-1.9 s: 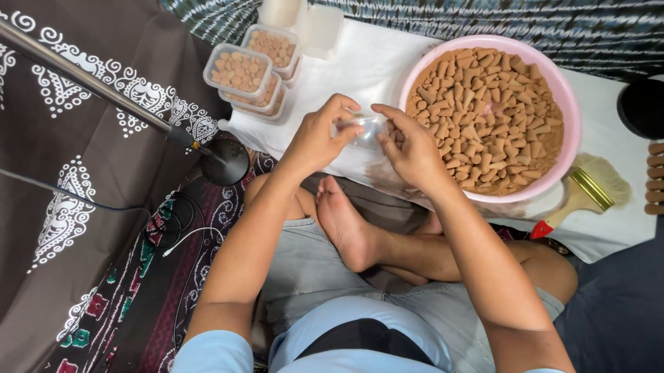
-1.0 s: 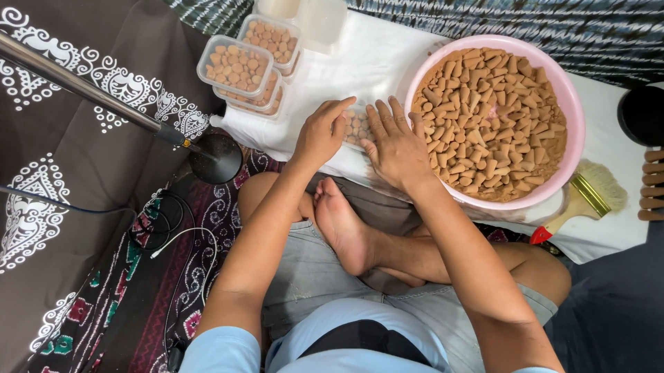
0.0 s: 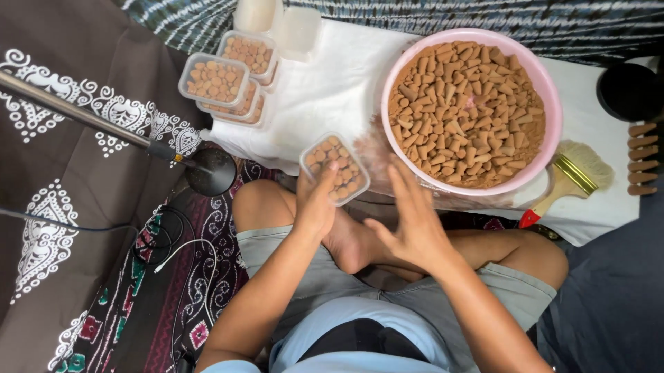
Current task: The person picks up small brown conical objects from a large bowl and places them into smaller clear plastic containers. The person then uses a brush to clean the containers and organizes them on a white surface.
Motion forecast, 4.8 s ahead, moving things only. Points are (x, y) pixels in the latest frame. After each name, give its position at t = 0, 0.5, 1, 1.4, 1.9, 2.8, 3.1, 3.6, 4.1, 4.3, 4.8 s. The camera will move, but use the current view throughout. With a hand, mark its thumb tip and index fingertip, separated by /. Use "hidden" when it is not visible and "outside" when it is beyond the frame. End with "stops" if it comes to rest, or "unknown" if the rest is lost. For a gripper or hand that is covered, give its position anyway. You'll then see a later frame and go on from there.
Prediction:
clear plastic container of brown cones: (334, 170) (379, 203) (409, 215) (405, 243) (411, 230) (416, 242) (409, 227) (388, 229) (402, 238) (399, 241) (407, 245)
clear plastic lid: (334, 168) (365, 202) (404, 210) (401, 239) (408, 223) (404, 235) (384, 217) (374, 222) (388, 230) (385, 236) (381, 238)
wooden paintbrush with red tip: (565, 181) (576, 179) (472, 249) (477, 251) (439, 298) (511, 290) (486, 320) (495, 279) (506, 266) (508, 262) (499, 321)
left hand: (334, 163)/(322, 146) (352, 186)/(361, 176) (388, 194)/(387, 165) (380, 212)/(401, 203) (379, 212)/(402, 216) (397, 200)/(400, 230) (387, 201)/(399, 185) (370, 201)/(385, 190) (400, 271)/(401, 184) (400, 275)/(401, 207) (399, 271)/(401, 197)
right hand: (369, 220)/(390, 162) (555, 215)/(550, 191) (450, 245)/(481, 238) (423, 238)/(429, 211) (406, 287)/(402, 253) (456, 259)/(457, 236) (432, 283)/(423, 261) (443, 251)/(442, 222) (456, 244)/(457, 213) (451, 239)/(450, 212) (434, 297)/(428, 267)

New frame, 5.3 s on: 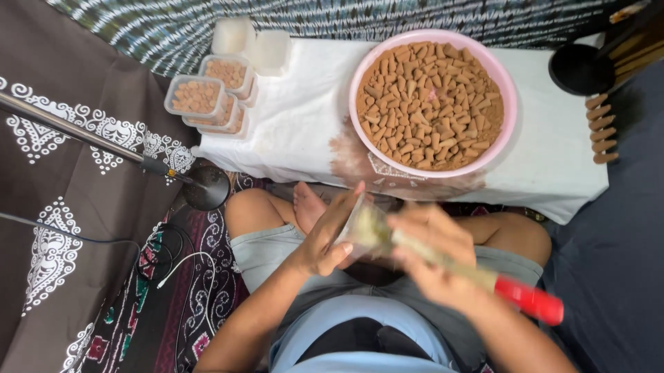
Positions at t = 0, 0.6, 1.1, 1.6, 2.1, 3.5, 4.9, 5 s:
clear plastic container of brown cones: (362, 224) (351, 218) (348, 218) (361, 239) (361, 226) (382, 212) (364, 239) (363, 237)
clear plastic lid: (349, 221) (351, 218) (348, 217) (360, 240) (361, 227) (382, 214) hidden hidden
wooden paintbrush with red tip: (454, 266) (445, 232) (414, 305) (433, 217) (434, 226) (483, 210) (439, 255) (421, 268)
left hand: (353, 248)/(364, 185) (334, 204)/(357, 191) (327, 202)/(342, 182) (355, 224)/(368, 200) (345, 199)/(354, 182) (385, 222)/(371, 201) (345, 216)/(380, 214) (346, 212)/(377, 212)
right hand: (394, 249)/(386, 223) (397, 217)/(397, 191) (373, 276)/(367, 258) (390, 203)/(385, 180) (389, 206)/(385, 182) (429, 184)/(433, 158) (387, 245)/(382, 217) (384, 252)/(379, 227)

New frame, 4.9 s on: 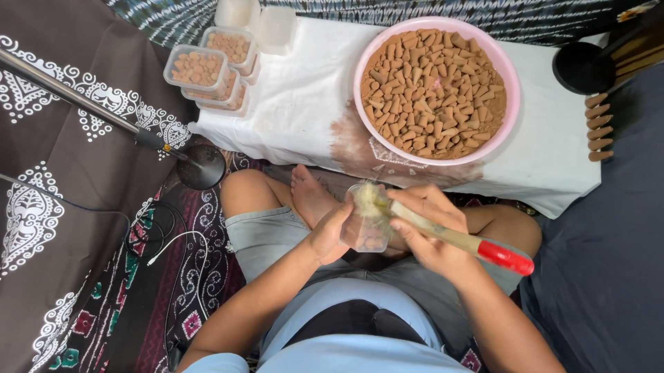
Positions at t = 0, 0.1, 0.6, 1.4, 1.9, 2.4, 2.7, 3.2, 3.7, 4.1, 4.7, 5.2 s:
clear plastic container of brown cones: (366, 219) (365, 217) (374, 214) (371, 211) (380, 226) (378, 203) (380, 208) (378, 215) (343, 191) (314, 127) (304, 127) (304, 127)
clear plastic lid: hidden hidden hidden hidden hidden hidden hidden (382, 219) (338, 191) (314, 124) (303, 125) (303, 125)
wooden paintbrush with red tip: (441, 233) (423, 246) (406, 290) (424, 254) (443, 249) (448, 259) (423, 251) (491, 197) (536, 151) (515, 149) (475, 136) (475, 136)
left hand: (350, 194)/(383, 196) (350, 191)/(380, 194) (355, 180)/(364, 214) (351, 178)/(385, 191) (370, 190)/(370, 231) (351, 175)/(397, 184) (357, 179)/(393, 195) (364, 181)/(393, 190) (336, 195)/(345, 162) (307, 147)/(314, 95) (163, 118)/(151, 96) (168, 92)/(136, 58)
right hand: (390, 223)/(387, 195) (387, 230)/(384, 205) (366, 271)/(359, 256) (410, 250)/(398, 217) (406, 219)/(410, 198) (393, 264)/(380, 233) (379, 263)/(382, 243) (447, 178)/(458, 171) (530, 132)/(545, 130) (536, 152)/(525, 113) (295, 97)/(268, 62) (194, 97)/(179, 37)

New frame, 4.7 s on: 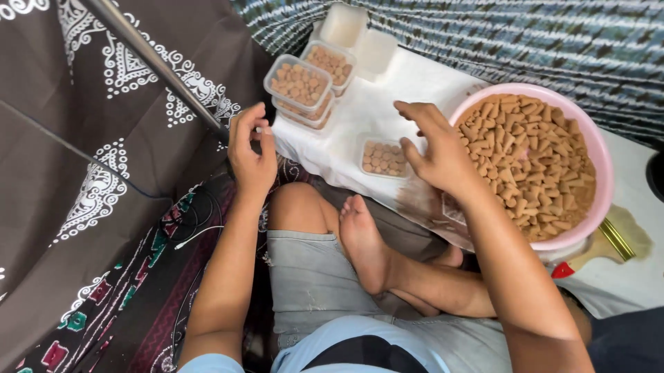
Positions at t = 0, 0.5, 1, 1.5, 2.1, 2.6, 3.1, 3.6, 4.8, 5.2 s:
clear plastic container of brown cones: (385, 159) (385, 159) (385, 159) (385, 159) (385, 159) (389, 159) (393, 157) (397, 159) (296, 91) (297, 91)
clear plastic lid: (385, 156) (385, 156) (385, 156) (385, 156) (385, 156) (389, 157) (393, 155) (397, 157) (296, 88) (296, 88)
clear plastic container of brown cones: (298, 83) (295, 81) (319, 49) (323, 49) (331, 51) (335, 50) (331, 55) stops
left hand: (267, 128)/(265, 105) (273, 98)/(257, 61) (295, 63)/(289, 32) (295, 61)/(294, 33) (310, 71)/(321, 51) (311, 70)/(323, 42) (365, 166)/(373, 140) (366, 174)/(368, 132) (277, 115)/(268, 82) (279, 117)/(269, 84)
right hand: (407, 142)/(395, 103) (299, 112)/(307, 52) (323, 76)/(326, 25) (329, 74)/(331, 32) (381, 160)/(379, 119) (399, 184)/(379, 135) (411, 193)/(409, 181) (396, 189)/(422, 144) (306, 120)/(311, 85) (307, 122)/(315, 84)

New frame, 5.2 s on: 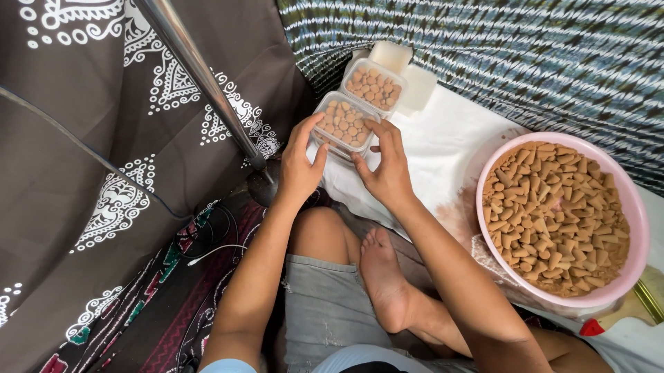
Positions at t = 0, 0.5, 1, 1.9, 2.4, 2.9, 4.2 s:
clear plastic lid: (344, 119) (347, 121) (346, 122) (344, 121) (345, 123) (345, 123) (356, 127)
clear plastic container of brown cones: (373, 87) (373, 87) (373, 87) (373, 87) (373, 88) (373, 88) (390, 97)
large pink bowl of brown cones: (563, 219) (563, 219) (563, 219) (563, 219) (563, 219) (563, 219) (586, 244)
left hand: (325, 146)/(322, 115) (330, 150)/(320, 114) (329, 149)/(313, 116) (356, 171)/(306, 118) (361, 166)/(308, 130) (360, 168)/(318, 132) (496, 166)/(512, 154)
right hand: (353, 154)/(367, 120) (357, 156)/(375, 117) (362, 154)/(386, 123) (388, 144)/(405, 110) (378, 140)/(401, 109) (377, 138)/(400, 109) (537, 300)/(542, 300)

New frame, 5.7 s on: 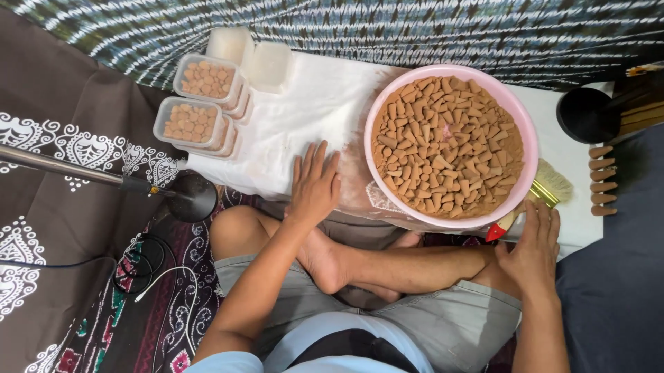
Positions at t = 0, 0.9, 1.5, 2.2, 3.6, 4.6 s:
large pink bowl of brown cones: (451, 146) (447, 146) (401, 149) stops
stack of translucent plastic lids: (270, 66) (270, 66) (270, 66) (270, 66) (266, 62) (295, 67)
left hand: (339, 177)/(337, 153) (362, 164)/(363, 148) (311, 156)/(312, 142) (366, 187)/(366, 161) (269, 99)/(253, 94) (273, 146)/(277, 130)
right hand: (502, 247)/(531, 202) (519, 237)/(512, 208) (421, 212)/(438, 211) (423, 151)/(423, 121) (279, 51)/(272, 37) (239, 47)/(239, 55)

